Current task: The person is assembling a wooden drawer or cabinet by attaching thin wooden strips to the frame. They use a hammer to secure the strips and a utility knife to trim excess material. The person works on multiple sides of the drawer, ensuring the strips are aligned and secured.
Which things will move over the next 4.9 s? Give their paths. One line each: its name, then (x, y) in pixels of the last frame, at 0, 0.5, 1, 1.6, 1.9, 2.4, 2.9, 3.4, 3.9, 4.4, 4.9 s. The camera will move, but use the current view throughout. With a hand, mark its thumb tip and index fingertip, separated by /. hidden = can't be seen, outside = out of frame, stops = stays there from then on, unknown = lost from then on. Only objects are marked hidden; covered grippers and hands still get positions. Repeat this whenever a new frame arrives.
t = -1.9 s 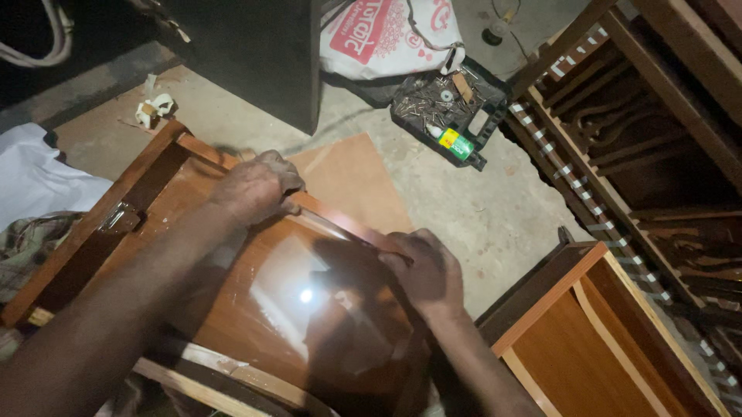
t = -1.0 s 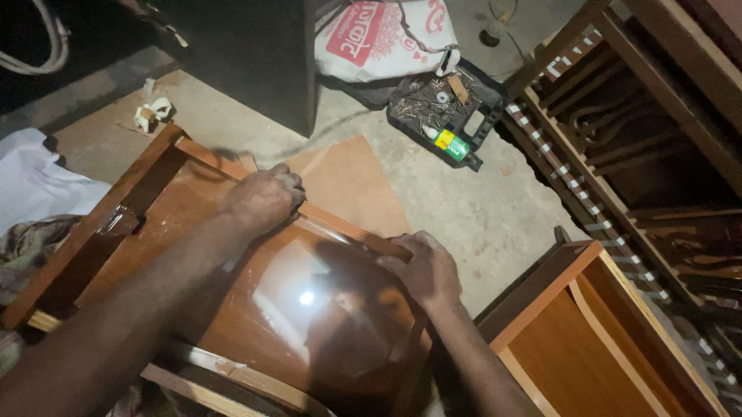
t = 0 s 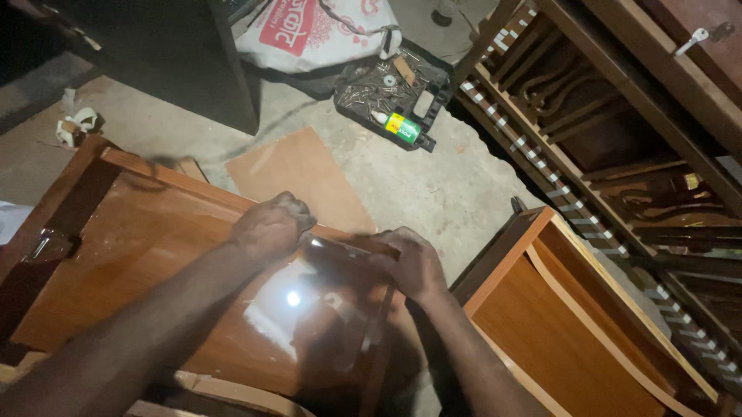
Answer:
thin wood-coloured edging strip: (260, 208) (253, 207) (253, 209) (252, 209) (252, 209) (273, 212) (281, 210) (274, 208) (273, 207) (271, 206) (267, 204)
left hand: (306, 237)/(302, 230) (312, 236)/(308, 227) (311, 239)/(314, 217) (292, 233)/(299, 218) (290, 229)/(297, 224) (295, 236)/(306, 212) (166, 209)/(208, 173) (161, 148)/(155, 162) (149, 155)/(151, 167) (140, 154)/(156, 157) (132, 182)/(152, 162)
right hand: (372, 257)/(375, 237) (371, 262)/(376, 238) (370, 262)/(368, 239) (374, 260)/(374, 237) (374, 262)/(379, 243) (379, 259)/(379, 240) (385, 259)/(387, 238) (394, 260)/(398, 238) (392, 258)/(398, 237) (384, 256)/(390, 237) (381, 257)/(388, 237)

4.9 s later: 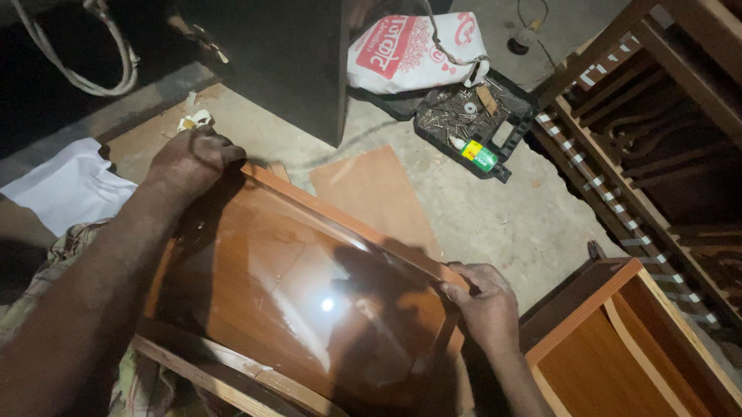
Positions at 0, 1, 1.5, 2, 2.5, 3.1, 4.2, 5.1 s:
left hand: (224, 182)/(241, 165) (220, 166)/(236, 159) (218, 180)/(227, 165) (240, 198)/(235, 158) (321, 234)/(326, 200) (338, 227)/(332, 213) (334, 230)/(336, 219) (398, 297)/(423, 269)

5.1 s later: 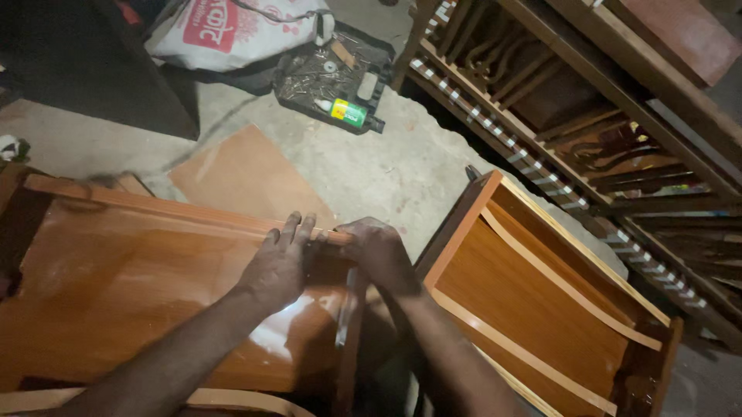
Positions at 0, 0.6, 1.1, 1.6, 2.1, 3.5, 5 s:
thin wood-coloured edging strip: (203, 214) (195, 211) (213, 214) (216, 218) (209, 218) (212, 220) (170, 207)
left hand: (297, 268)/(315, 234) (301, 260)/(328, 232) (308, 265)/(328, 234) (317, 264)/(326, 233) (317, 263)/(335, 239) (320, 278)/(348, 242) (146, 217)/(141, 181)
right hand: (344, 246)/(338, 232) (369, 236)/(362, 209) (364, 249)/(367, 246) (365, 241)/(360, 233) (354, 245)/(357, 234) (355, 255)/(346, 250) (322, 239)/(326, 207)

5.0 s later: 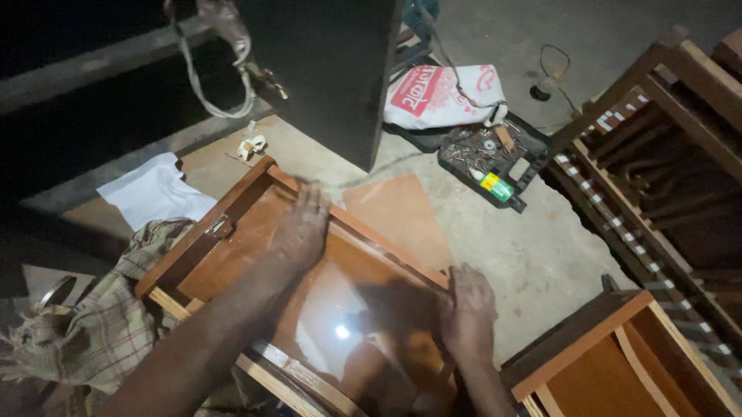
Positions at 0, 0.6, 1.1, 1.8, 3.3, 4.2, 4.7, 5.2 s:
left hand: (315, 223)/(323, 195) (293, 198)/(294, 185) (377, 270)/(386, 241) (275, 202)/(277, 185) (488, 307)/(485, 293) (364, 221)/(356, 215) (323, 209)/(316, 201) (395, 392)/(400, 383)
right hand: (443, 295)/(458, 267) (418, 291)/(430, 257) (413, 305)/(436, 259) (405, 301)/(436, 254) (498, 309)/(503, 291) (495, 301)/(496, 288) (490, 308)/(484, 295) (442, 342)/(445, 331)

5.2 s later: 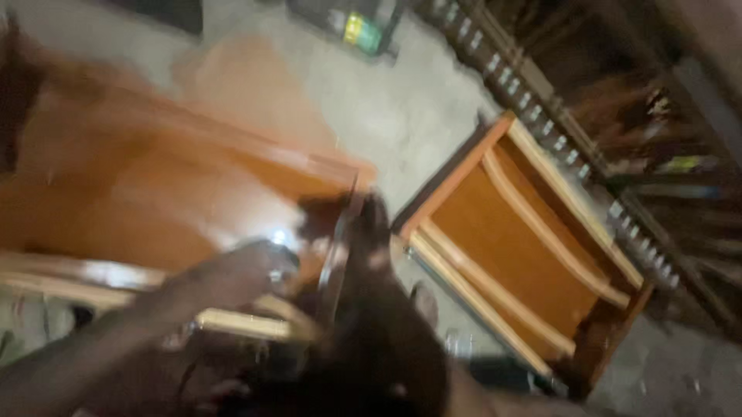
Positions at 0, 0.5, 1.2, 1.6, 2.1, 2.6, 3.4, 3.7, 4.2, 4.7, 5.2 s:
thin wood-coloured edging strip: (145, 278) (145, 278) (139, 371) (150, 377) (227, 315) (239, 243) (125, 297) (115, 301) (105, 299) stops
left hand: (291, 296)/(298, 284) (229, 380)/(232, 358) outside/(222, 407) outside/(173, 416) outside/(231, 338) (8, 356)/outside outside outside outside outside outside
right hand: (340, 232)/(345, 220) (318, 298)/(325, 276) outside/(239, 403) outside outside/(344, 343) (333, 252)/(319, 254) (194, 365)/(164, 327) (157, 366)/(121, 331) (172, 357)/(139, 323) (154, 357)/(120, 323) (182, 350)/(149, 320)

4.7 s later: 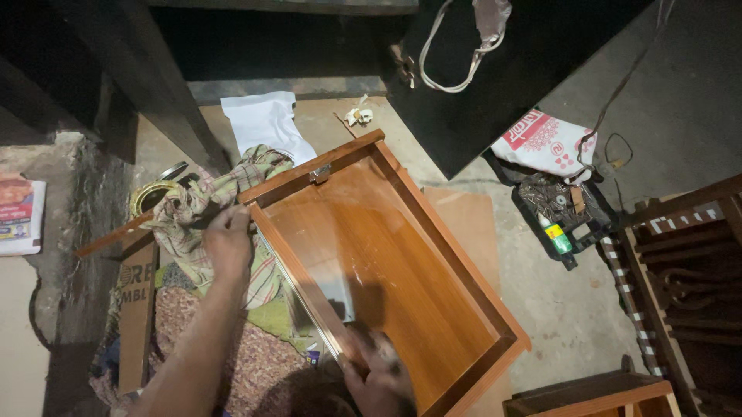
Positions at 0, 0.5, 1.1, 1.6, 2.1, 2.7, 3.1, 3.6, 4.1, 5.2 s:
left hand: (243, 211)/(243, 209) (257, 224)/(250, 217) (258, 225)/(247, 210) (259, 226)/(248, 212) (260, 222)/(248, 207) (283, 260)/(269, 244) (286, 259)/(272, 244) (286, 262)/(270, 248) (296, 273)/(271, 247) (311, 295)/(291, 267)
right hand: (343, 362)/(350, 325) (345, 370)/(349, 334) (345, 373)/(347, 333) (345, 371)/(349, 331) (348, 372)/(350, 332) (350, 361)/(349, 336) (350, 360)/(352, 336) (356, 358)/(357, 350) (358, 363)/(357, 352) (360, 375)/(348, 355)

